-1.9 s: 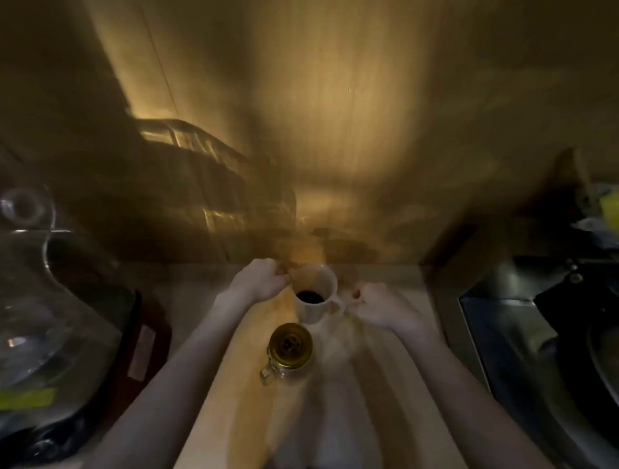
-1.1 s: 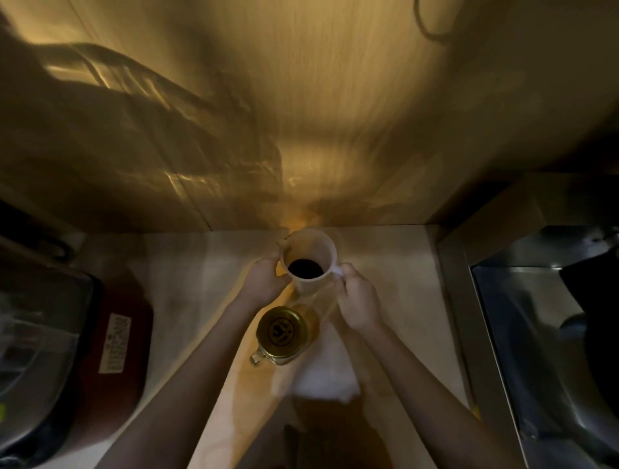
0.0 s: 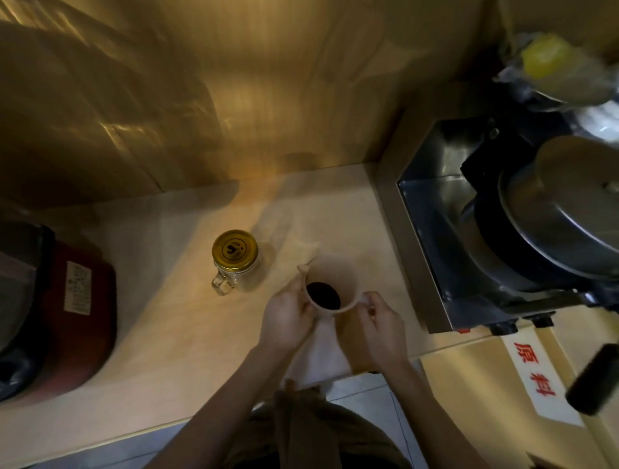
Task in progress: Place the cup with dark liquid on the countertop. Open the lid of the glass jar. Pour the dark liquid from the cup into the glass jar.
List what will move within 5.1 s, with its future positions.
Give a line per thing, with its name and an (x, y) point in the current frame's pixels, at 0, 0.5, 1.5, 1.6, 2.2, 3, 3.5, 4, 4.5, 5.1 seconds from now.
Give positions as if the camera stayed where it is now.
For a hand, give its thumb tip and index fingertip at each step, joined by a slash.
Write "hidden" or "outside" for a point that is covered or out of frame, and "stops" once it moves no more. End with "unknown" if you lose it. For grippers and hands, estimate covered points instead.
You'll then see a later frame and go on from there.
translucent plastic measuring cup: (331, 284) (332, 297) (330, 301) (330, 301) (330, 301) (330, 301) (330, 301) (330, 301) (330, 300) (320, 243)
gold metal jar lid: (234, 250) (234, 250) (231, 248) (230, 246) (283, 230) stops
left hand: (313, 300)/(312, 269) (308, 310)/(303, 283) (249, 275)/(214, 244) (249, 275)/(215, 244) (253, 277)/(215, 243) (252, 276)/(215, 244) (253, 280)/(217, 244) (255, 278)/(217, 247) (255, 279)/(218, 248) (213, 267)/(227, 277)
right hand: (359, 302)/(355, 300) (365, 307)/(363, 295) (220, 267)/(218, 223) (226, 266)/(213, 224) (278, 251)/(285, 212) (291, 256)/(289, 217) (289, 245)/(296, 210) (345, 235)/(337, 237) (355, 299)/(353, 319) (346, 243)/(343, 261)

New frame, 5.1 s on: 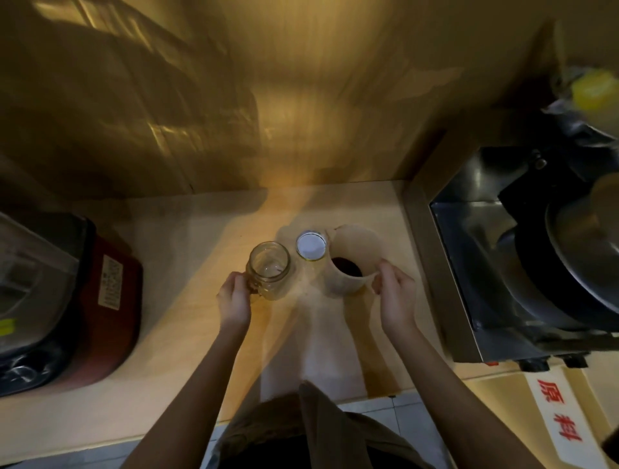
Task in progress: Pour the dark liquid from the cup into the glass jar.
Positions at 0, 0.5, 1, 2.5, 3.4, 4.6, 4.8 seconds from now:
translucent plastic measuring cup: (352, 259) (335, 248) (350, 223) (345, 144) (337, 117) (325, 93) (324, 92)
glass jar with handle: (270, 270) (275, 265) (281, 272) (303, 245) (301, 230) (296, 219) (295, 222)
left hand: (242, 274)/(255, 284) (247, 275)/(265, 290) (250, 253)/(247, 269) (265, 203)/(267, 233) (263, 186)/(270, 219) (257, 179)/(264, 211) (256, 180)/(261, 211)
right hand: (379, 261)/(376, 279) (363, 245)/(367, 271) (378, 172)/(377, 213) (311, 97)/(357, 135) (298, 75)/(334, 112) (275, 56)/(313, 101) (274, 60)/(311, 102)

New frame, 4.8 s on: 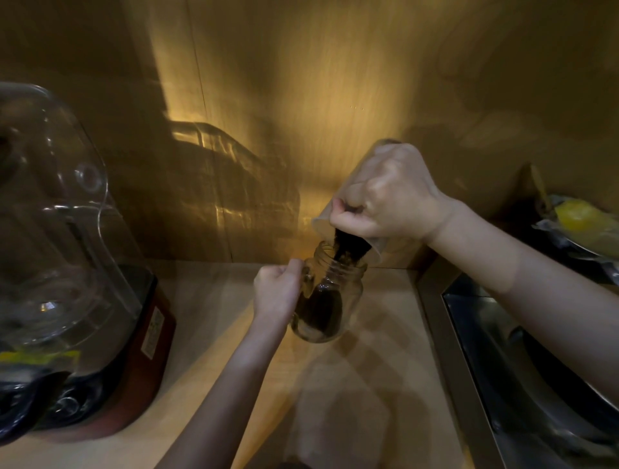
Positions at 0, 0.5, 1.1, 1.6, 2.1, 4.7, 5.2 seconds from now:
translucent plastic measuring cup: (360, 205) (361, 194) (359, 191) (361, 186) (361, 190) (352, 258) (328, 288)
glass jar with handle: (328, 294) (328, 290) (329, 290) (327, 288) (329, 287) (313, 321) (280, 341)
left hand: (301, 257)/(303, 282) (300, 254)/(303, 279) (302, 254)/(306, 275) (300, 253)/(300, 276) (302, 254)/(303, 279) (279, 287)/(288, 311) (254, 322)/(262, 334)
right hand: (332, 187)/(350, 210) (328, 183)/(350, 203) (328, 186)/(348, 205) (330, 185)/(356, 203) (331, 189)/(360, 205) (374, 222)/(392, 254) (352, 281)/(353, 288)

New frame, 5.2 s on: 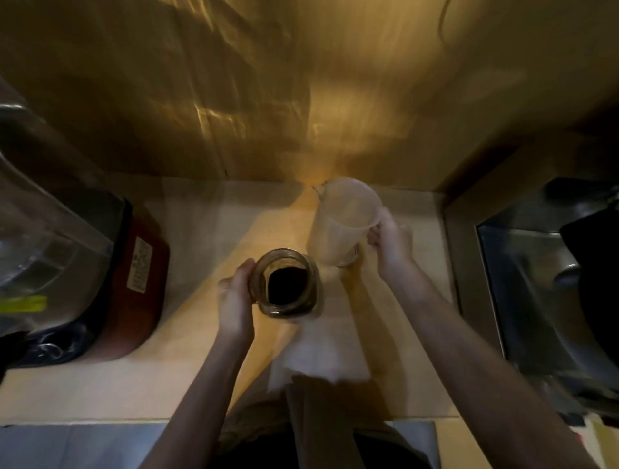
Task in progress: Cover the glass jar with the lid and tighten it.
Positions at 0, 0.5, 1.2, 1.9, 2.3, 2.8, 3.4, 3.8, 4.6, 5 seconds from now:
translucent plastic measuring cup: (343, 220) (308, 215) (316, 224) stops
glass jar with handle: (285, 284) (299, 281) (303, 293) (305, 287) (303, 289) (294, 293) stops
gold metal jar lid: (349, 256) (349, 256) (344, 246) (361, 276) (334, 282) (298, 288) stops
left hand: (254, 261)/(264, 277) (270, 262)/(269, 285) (275, 272)/(284, 294) (294, 318)/(282, 264) (312, 317)/(291, 267) stops
right hand: (373, 211)/(375, 222) (335, 211)/(335, 229) (336, 255)/(349, 239) (350, 303)/(359, 239) (325, 310)/(320, 232) (298, 310)/(285, 260) (295, 302)/(294, 261) (290, 296)/(297, 259) (297, 304)/(309, 261) (280, 290)/(319, 290)

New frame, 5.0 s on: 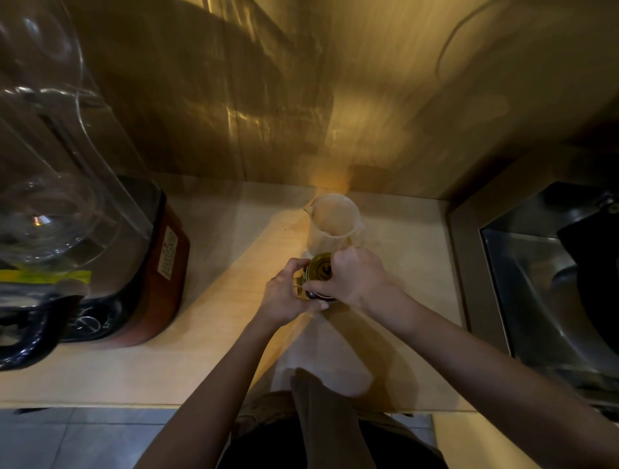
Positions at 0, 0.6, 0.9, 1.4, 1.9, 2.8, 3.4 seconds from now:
left hand: (331, 305)/(310, 264) (332, 305)/(310, 264) (333, 305)/(310, 265) (334, 304)/(311, 264) (332, 304)/(310, 264) (335, 305)/(311, 266) (339, 309)/(305, 252)
right hand: (303, 278)/(340, 277) (335, 302)/(313, 246) (331, 299)/(333, 253) (323, 300)/(319, 250) (328, 285)/(362, 275) (326, 301)/(319, 248) (318, 294)/(336, 238)

